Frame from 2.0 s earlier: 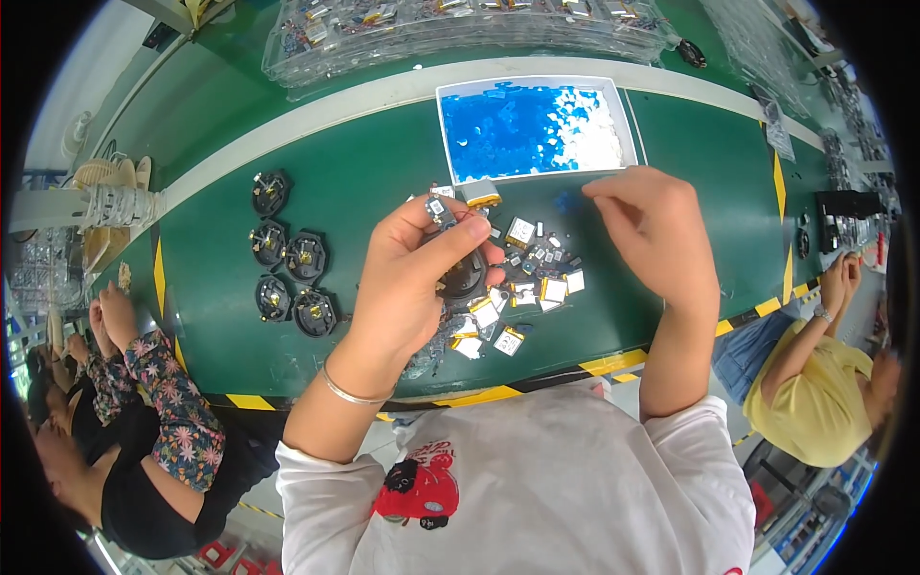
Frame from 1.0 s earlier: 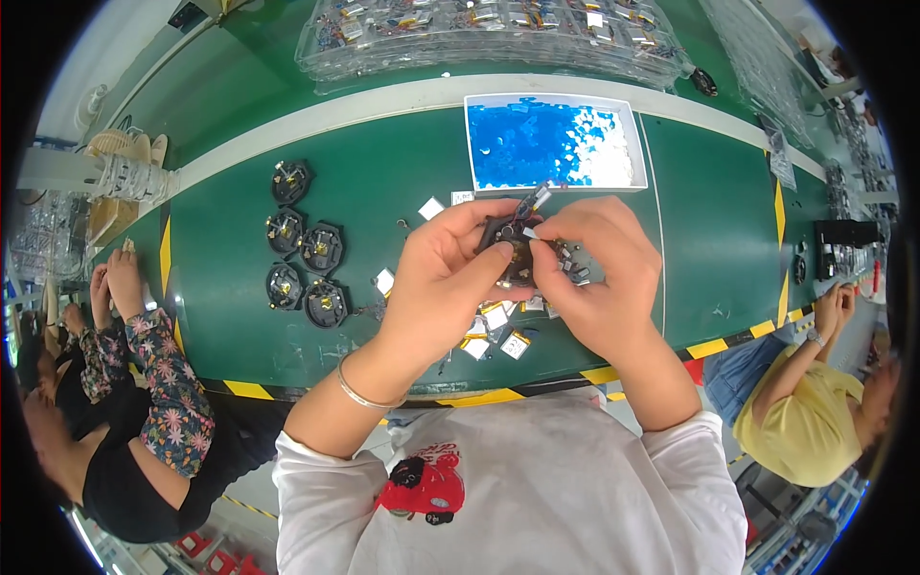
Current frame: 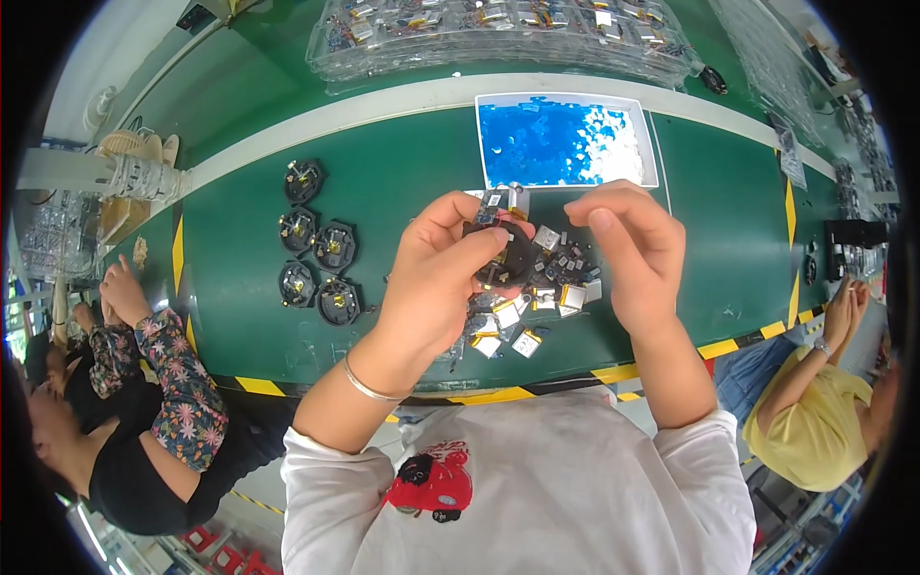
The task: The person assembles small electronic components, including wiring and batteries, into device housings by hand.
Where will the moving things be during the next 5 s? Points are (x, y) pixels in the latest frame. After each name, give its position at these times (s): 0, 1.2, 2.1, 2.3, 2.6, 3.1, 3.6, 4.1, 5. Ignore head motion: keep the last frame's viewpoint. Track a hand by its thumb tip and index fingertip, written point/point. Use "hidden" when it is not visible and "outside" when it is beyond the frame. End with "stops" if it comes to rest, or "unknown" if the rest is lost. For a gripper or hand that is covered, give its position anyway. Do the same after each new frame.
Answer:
black round housing with wired battery: (503, 253) (700, 267) (755, 252) stops
black round housing: (302, 180) (302, 180) (302, 180) (302, 180) (302, 180) (302, 180) (302, 180) (302, 180) (504, 227)
silver battery with wired circuit board: hidden (449, 209) (517, 258) (522, 256) (525, 254) (493, 267) (477, 255) (521, 228) (586, 256)
left hand: (500, 234)/(504, 219) (444, 214)/(440, 197) (494, 248)/(505, 234) (514, 257)/(517, 252) (517, 256)/(520, 251) (518, 257)/(521, 252) (483, 213)/(485, 209) (488, 221)/(501, 210) (494, 217)/(495, 165)
right hand: (588, 218)/(577, 212) (732, 244)/(731, 240) (532, 244)/(516, 223) (528, 237)/(518, 225) (537, 233)/(524, 215) (579, 203)/(580, 195) (499, 279)/(489, 253) (547, 232)/(537, 213) (554, 241)/(560, 228)

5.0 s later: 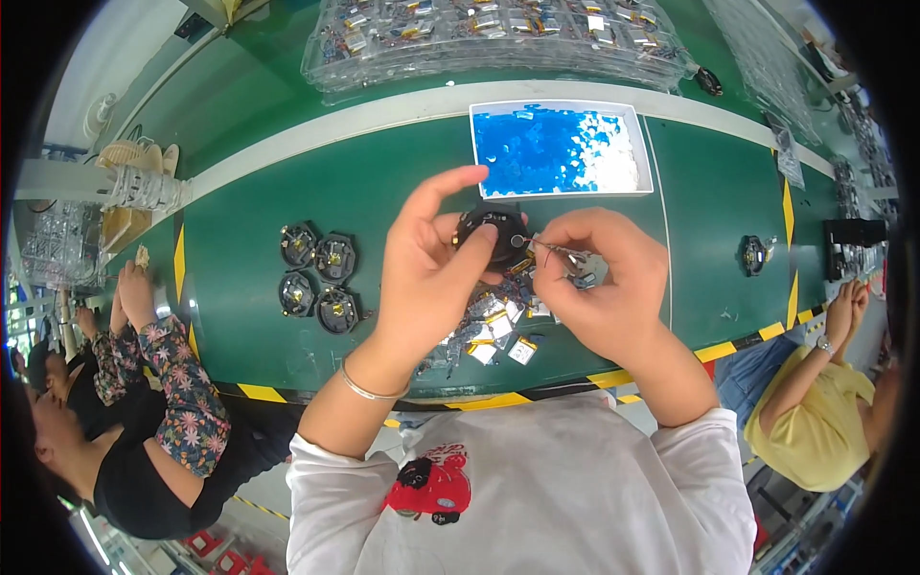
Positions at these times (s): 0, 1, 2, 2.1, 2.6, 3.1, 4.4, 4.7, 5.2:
black round housing: (496, 237) (494, 244) (493, 253) (500, 276) (500, 268) (496, 280) (485, 277) (494, 279) (504, 266)
silver battery with wired circuit board: (578, 264) (549, 267) (545, 233) (545, 241) (508, 211) (510, 216) (492, 214) (498, 214) (522, 220)
left hand: (487, 227)/(488, 176) (509, 246)/(522, 214) (496, 234)/(502, 235) (515, 248)/(513, 251) (504, 236)/(512, 225) (514, 254)/(520, 237) (502, 231)/(504, 234) (502, 235)/(510, 233) (517, 261)/(532, 222)
right hand: (546, 250)/(551, 237) (537, 244)/(539, 235) (574, 227)/(547, 211) (570, 229)/(538, 215) (542, 252)/(530, 242) (536, 273)/(539, 264) (594, 234)/(573, 209) (534, 256)/(531, 242) (542, 255)/(540, 243)

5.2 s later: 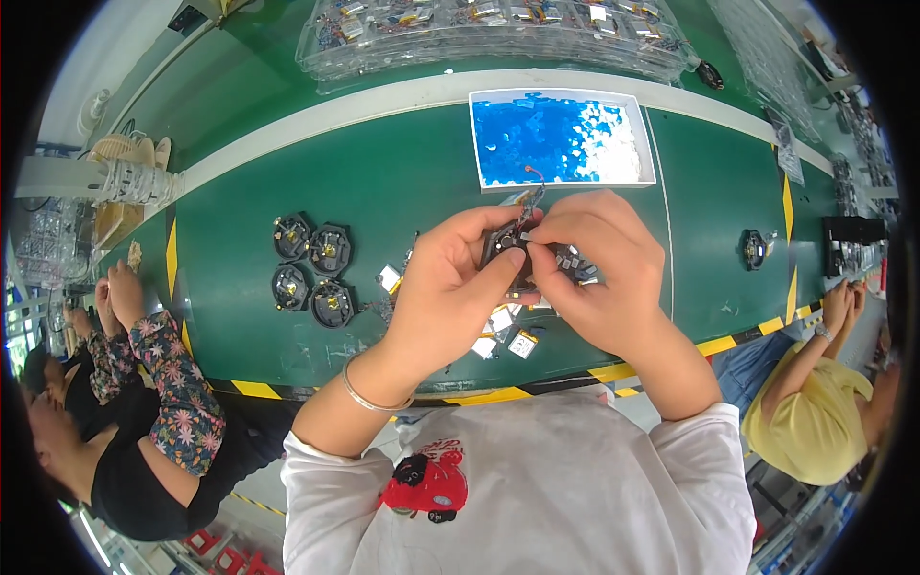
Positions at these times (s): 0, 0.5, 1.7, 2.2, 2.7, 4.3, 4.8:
black round housing: (509, 256) (508, 247) (746, 223) stops
silver battery with wired circuit board: (529, 208) (519, 195) (761, 212) stops
silver battery with wired circuit board: hidden hidden (471, 257) (492, 251) (493, 245) (475, 233) (502, 254)
left hand: (520, 251)/(536, 212) (513, 242)/(526, 209) (475, 258)/(476, 247) (496, 231)/(498, 220) (473, 210)/(485, 203) (467, 243)/(477, 218) (501, 262)/(522, 242)
right hand: (546, 246)/(544, 233) (535, 240)/(532, 232) (626, 240)/(628, 218) (495, 264)/(504, 253) (495, 264)/(482, 230) (538, 248)/(520, 231) (528, 233)/(517, 220)

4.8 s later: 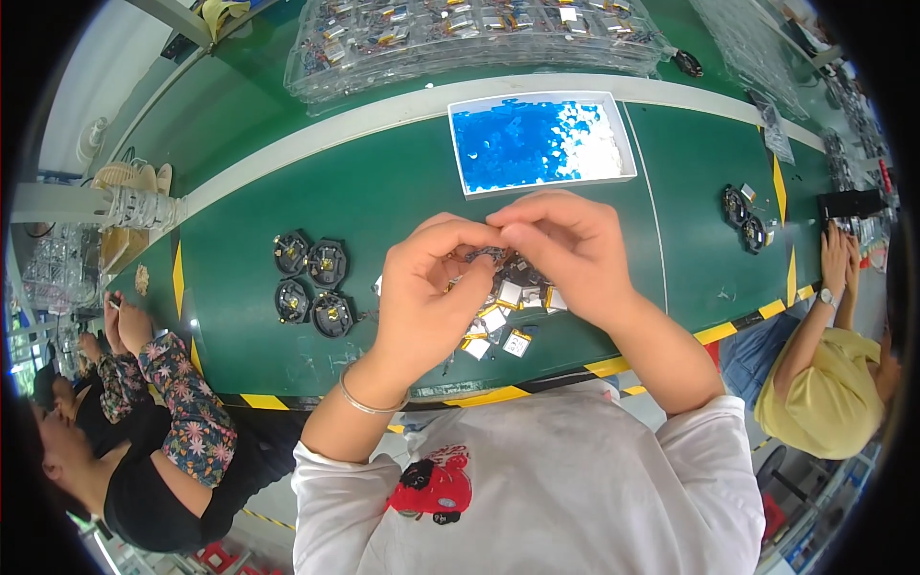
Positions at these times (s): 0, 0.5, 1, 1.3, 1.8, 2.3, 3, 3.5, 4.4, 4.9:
black round housing: (328, 262) (328, 262) (328, 262) (328, 262) (368, 222) (488, 240) (483, 247) (465, 243) (480, 281) (468, 269)
silver battery with wired circuit board: (486, 256) (474, 267) (494, 235) (501, 236) (527, 233) (545, 247) (540, 254) (519, 248) (499, 234) (475, 210)
left hand: (486, 264)/(504, 243) (490, 264)/(512, 247) (489, 244)/(487, 224) (471, 248)/(470, 220) (388, 236)/(373, 223) (487, 244)/(491, 217) (499, 245)/(497, 218) (472, 224)/(486, 221) (512, 261)/(514, 270) (490, 240)/(490, 233)
right hand: (509, 234)/(498, 222) (553, 214)/(553, 205) (541, 234)/(537, 204) (536, 230)/(537, 210) (540, 222)/(542, 209) (523, 245)/(529, 234) (517, 240)/(524, 231) (520, 251)/(522, 230) (531, 240)/(526, 216) (526, 256)/(519, 246)

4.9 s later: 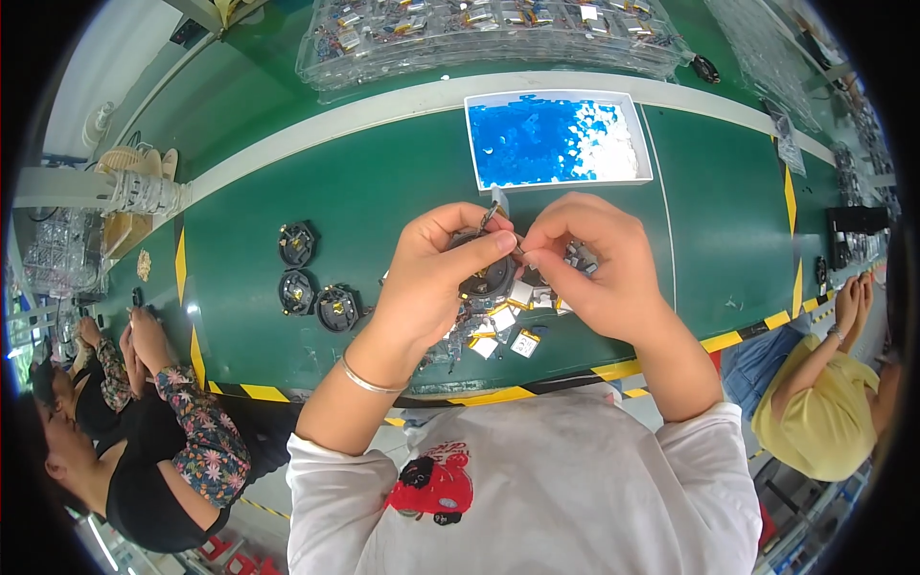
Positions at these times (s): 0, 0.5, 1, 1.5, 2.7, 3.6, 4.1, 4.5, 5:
black round housing: (483, 267) (469, 268) (497, 267) (503, 258) (720, 219) (753, 228) stops
silver battery with wired circuit board: (494, 207) (484, 210) (503, 201) (524, 208) (715, 214) (768, 243) stops
silver battery with wired circuit board: hidden hidden hidden hidden (445, 265) (500, 261) (519, 250) (515, 260) (493, 251)
left hand: (505, 238)/(505, 231) (488, 229)/(488, 229) (498, 230)/(512, 222) (513, 257)/(528, 218) (477, 263)/(474, 240) (492, 257)/(504, 247) (511, 269)/(526, 250) (504, 261)/(520, 242) (487, 238)/(506, 227)
right hand: (540, 256)/(534, 246) (609, 210)/(595, 201) (540, 244)/(542, 233) (538, 247)/(537, 236) (745, 216)/(745, 208) (532, 270)/(517, 259) (527, 237)/(512, 228) (542, 241)/(539, 226) (643, 153)/(633, 137)

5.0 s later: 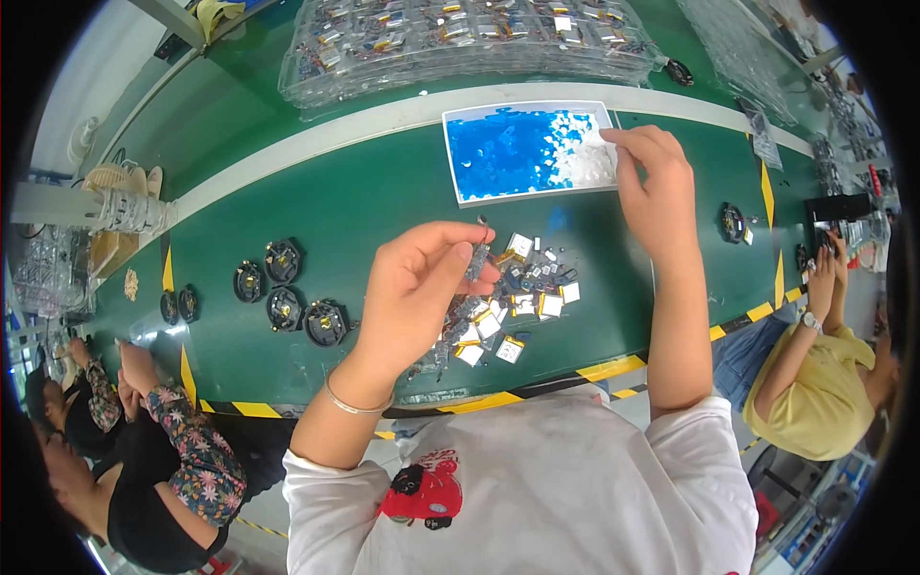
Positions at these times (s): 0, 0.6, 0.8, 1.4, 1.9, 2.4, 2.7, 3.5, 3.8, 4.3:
black round housing: (283, 260) (283, 260) (290, 252) (475, 250) (473, 251) (452, 244) (464, 253) (473, 281) (469, 279) (460, 276)
silver battery with wired circuit board: (476, 262) (526, 237) (526, 238) (544, 256) (538, 259) (536, 254) (519, 241) (494, 234) (471, 206) (467, 208)
left hand: (470, 249)/(488, 238) (307, 244)/(290, 212) (301, 259)/(287, 240) (477, 247)/(485, 212) (480, 248)/(486, 220) (469, 234)/(476, 224) (473, 239)/(481, 228) (503, 252)/(499, 263) (478, 238)/(485, 226) (480, 236)/(483, 229)
right hand: (619, 158)/(609, 144) (531, 233)/(524, 218) (528, 232)/(522, 214) (515, 254)/(521, 238) (511, 252)/(513, 240) (501, 251)/(500, 234) (526, 249)/(521, 232) (526, 241)/(519, 225) (512, 256)/(510, 247) (551, 231)/(544, 226)

